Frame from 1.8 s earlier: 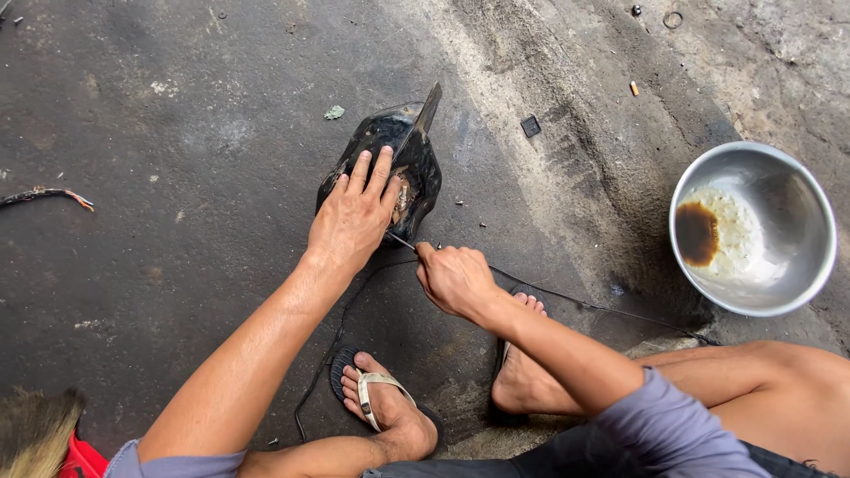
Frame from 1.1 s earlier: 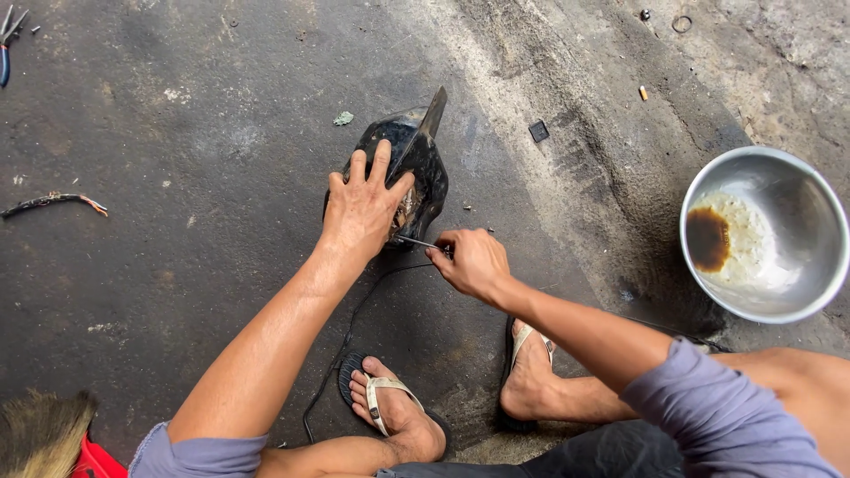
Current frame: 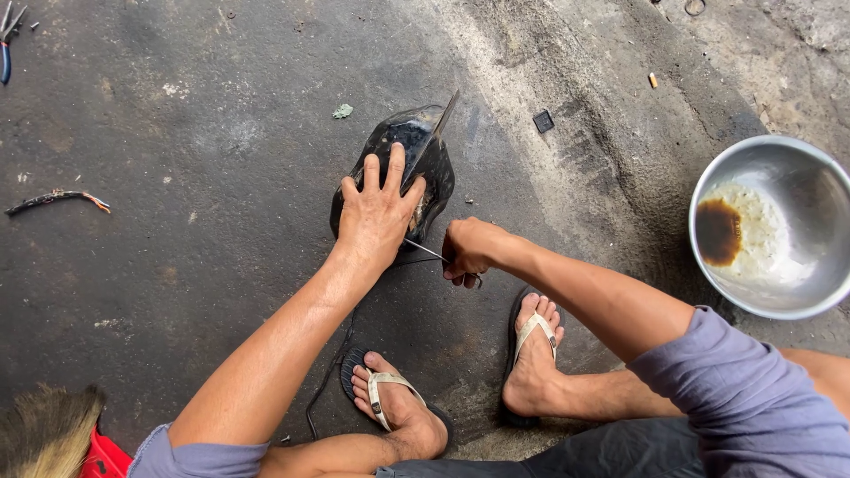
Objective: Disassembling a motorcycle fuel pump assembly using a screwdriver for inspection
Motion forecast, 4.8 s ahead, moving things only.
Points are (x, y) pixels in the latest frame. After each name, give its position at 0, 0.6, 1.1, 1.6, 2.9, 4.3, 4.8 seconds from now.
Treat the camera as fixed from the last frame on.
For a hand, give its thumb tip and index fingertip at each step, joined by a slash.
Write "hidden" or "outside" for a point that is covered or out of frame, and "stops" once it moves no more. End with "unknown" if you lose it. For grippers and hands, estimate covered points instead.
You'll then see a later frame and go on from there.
thin L-shaped metal wrench: (442, 259) (443, 264) (444, 264) (455, 272) hidden (506, 282) (506, 282)
metal retaining ring: (417, 212) (417, 212) (417, 212) (417, 212) (450, 192) (488, 221) (488, 221)
left hand: (393, 214)/(414, 185) (399, 207)/(417, 187) (403, 204)/(419, 187) (403, 205)/(419, 185) (396, 235)/(424, 151) (417, 192)/(415, 159) (413, 189)/(412, 157)
right hand: (449, 278)/(452, 276) (448, 274)/(445, 273) (447, 283)/(444, 271) (463, 301)/(463, 289) (428, 231)/(464, 167) (411, 220)/(435, 193) (413, 224)/(431, 203)

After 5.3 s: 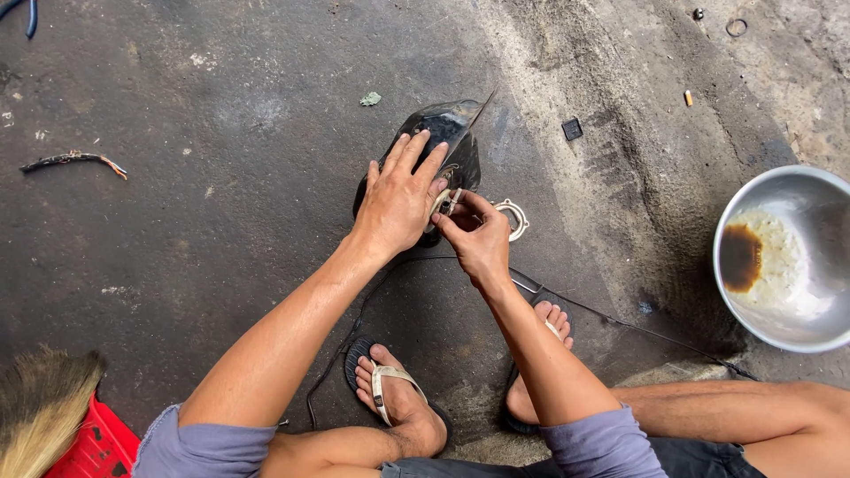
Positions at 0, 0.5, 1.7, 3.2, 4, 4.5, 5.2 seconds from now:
right hand: (433, 219)/(452, 196) (440, 221)/(458, 197) (457, 219)/(466, 190) (458, 222)/(458, 187) (454, 231)/(469, 193) (467, 219)/(469, 181) (474, 187)/(468, 167)

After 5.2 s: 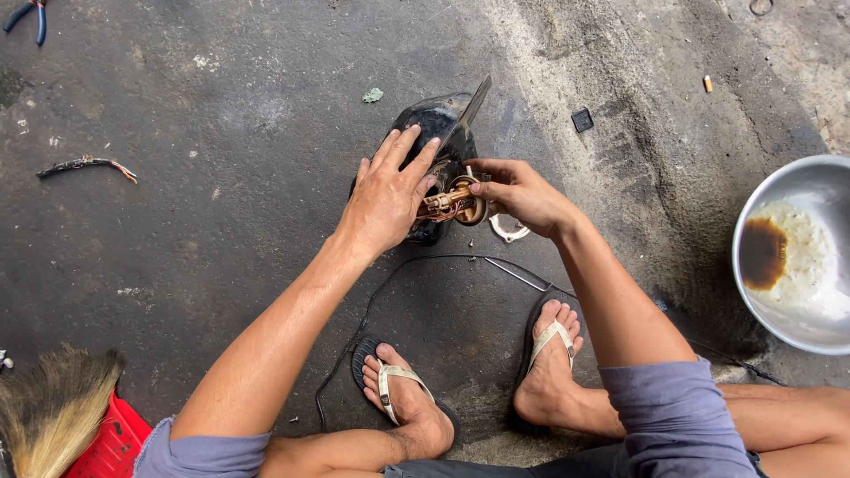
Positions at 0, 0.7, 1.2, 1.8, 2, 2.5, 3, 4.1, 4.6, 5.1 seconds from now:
fuel pump assembly with white strainer: (453, 203) (460, 228) (459, 230) (462, 236) (477, 247) (520, 245) (486, 235) (451, 234) (458, 228) (453, 218)
right hand: (476, 187)/(470, 166) (488, 231)/(484, 195) (483, 231)/(487, 197) (489, 238)/(490, 200) (508, 251)/(506, 212) (514, 267)/(541, 245) (476, 268)/(505, 237) (445, 276)/(473, 236) (460, 264)/(486, 222) (457, 251)/(480, 207)

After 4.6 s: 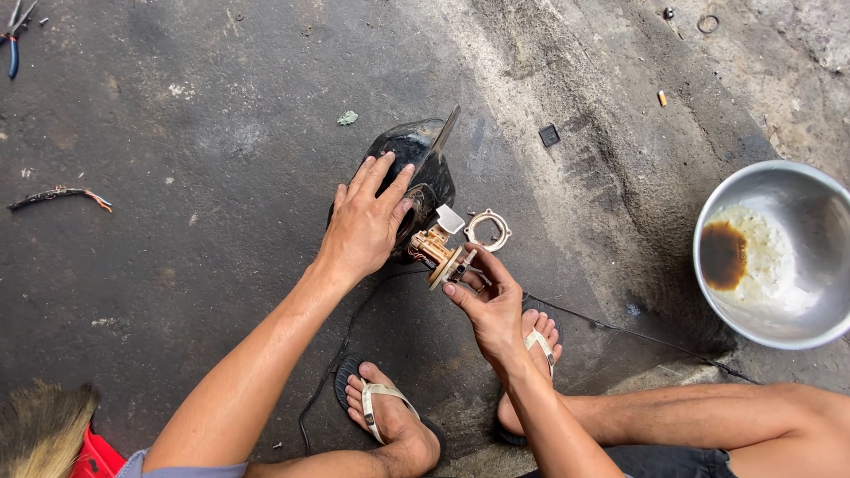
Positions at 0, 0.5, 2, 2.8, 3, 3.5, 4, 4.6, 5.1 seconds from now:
black motorcycle fuel tank: (397, 187) (398, 188) (413, 187) (373, 195) stops
fuel pump assembly with white strainer: (441, 252) (435, 243) (426, 247) (418, 263) (418, 263) (417, 261) (419, 259) (435, 254) (481, 246)
left hand: (407, 202)/(410, 171) (405, 200)/(410, 171) (402, 194)/(408, 166) (379, 220)/(393, 170) (378, 220)/(392, 172) (380, 217)/(393, 172) stops
right hand: (443, 288)/(468, 246) (440, 276)/(461, 232) (413, 285)/(438, 246) (413, 302)/(436, 264) (415, 300)/(438, 264) (414, 299)/(439, 261) (416, 297)/(441, 259) (451, 293)/(469, 252) (512, 282)/(521, 248)

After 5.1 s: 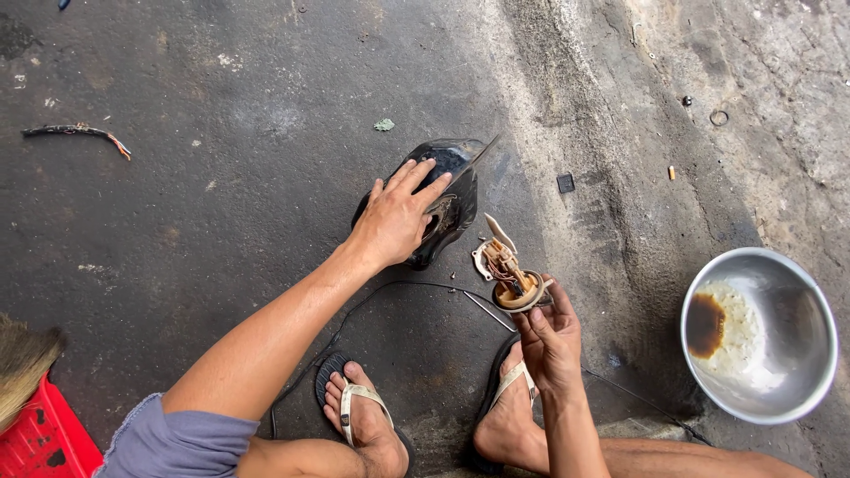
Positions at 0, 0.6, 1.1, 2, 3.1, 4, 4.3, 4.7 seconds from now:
black motorcycle fuel tank: (421, 203) (443, 205) (354, 258) outside outside outside outside hidden
fuel pump assembly with white strainer: (509, 272) (526, 275) (513, 241) (360, 285) (332, 299) (355, 275) (380, 275) (410, 259)
left hand: (424, 218)/(447, 178) (428, 209)/(408, 207) (388, 233)/(371, 243) outside outside (104, 449)/(97, 472) (282, 281)/(268, 273) (404, 225)/(389, 190)
right hand: (533, 312)/(546, 282) (544, 314)/(564, 283) (542, 279)/(547, 247) (403, 313)/(400, 270) (378, 319)/(365, 281) (393, 324)/(392, 267) (412, 331)/(422, 280) (430, 309)/(439, 287)

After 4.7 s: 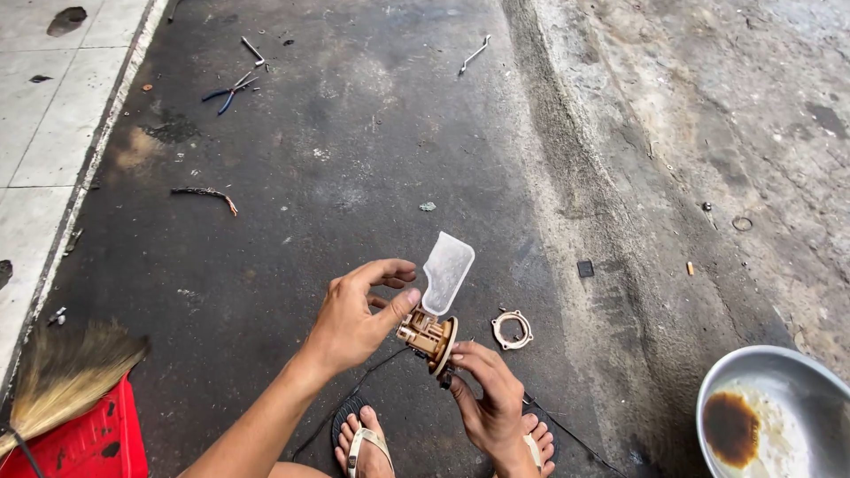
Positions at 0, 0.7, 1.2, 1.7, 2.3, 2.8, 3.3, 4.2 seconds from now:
fuel pump assembly with white strainer: (429, 331) (418, 343) (415, 347) (411, 352) (413, 353) (445, 349) (482, 335) (483, 325)
left hand: (416, 296)/(411, 270) (438, 307)/(436, 299) (432, 293)/(441, 289) (431, 285)/(438, 289) (425, 290)/(428, 292) (412, 265)/(441, 276) (440, 301)/(444, 290) (431, 306)/(440, 283)
right hand: (445, 380)/(452, 358) (441, 389)/(438, 377) (441, 393)/(437, 381) (437, 399)/(431, 385) (442, 399)/(440, 377) (471, 402)/(483, 348) (502, 383)/(491, 348) (502, 381)/(468, 340)

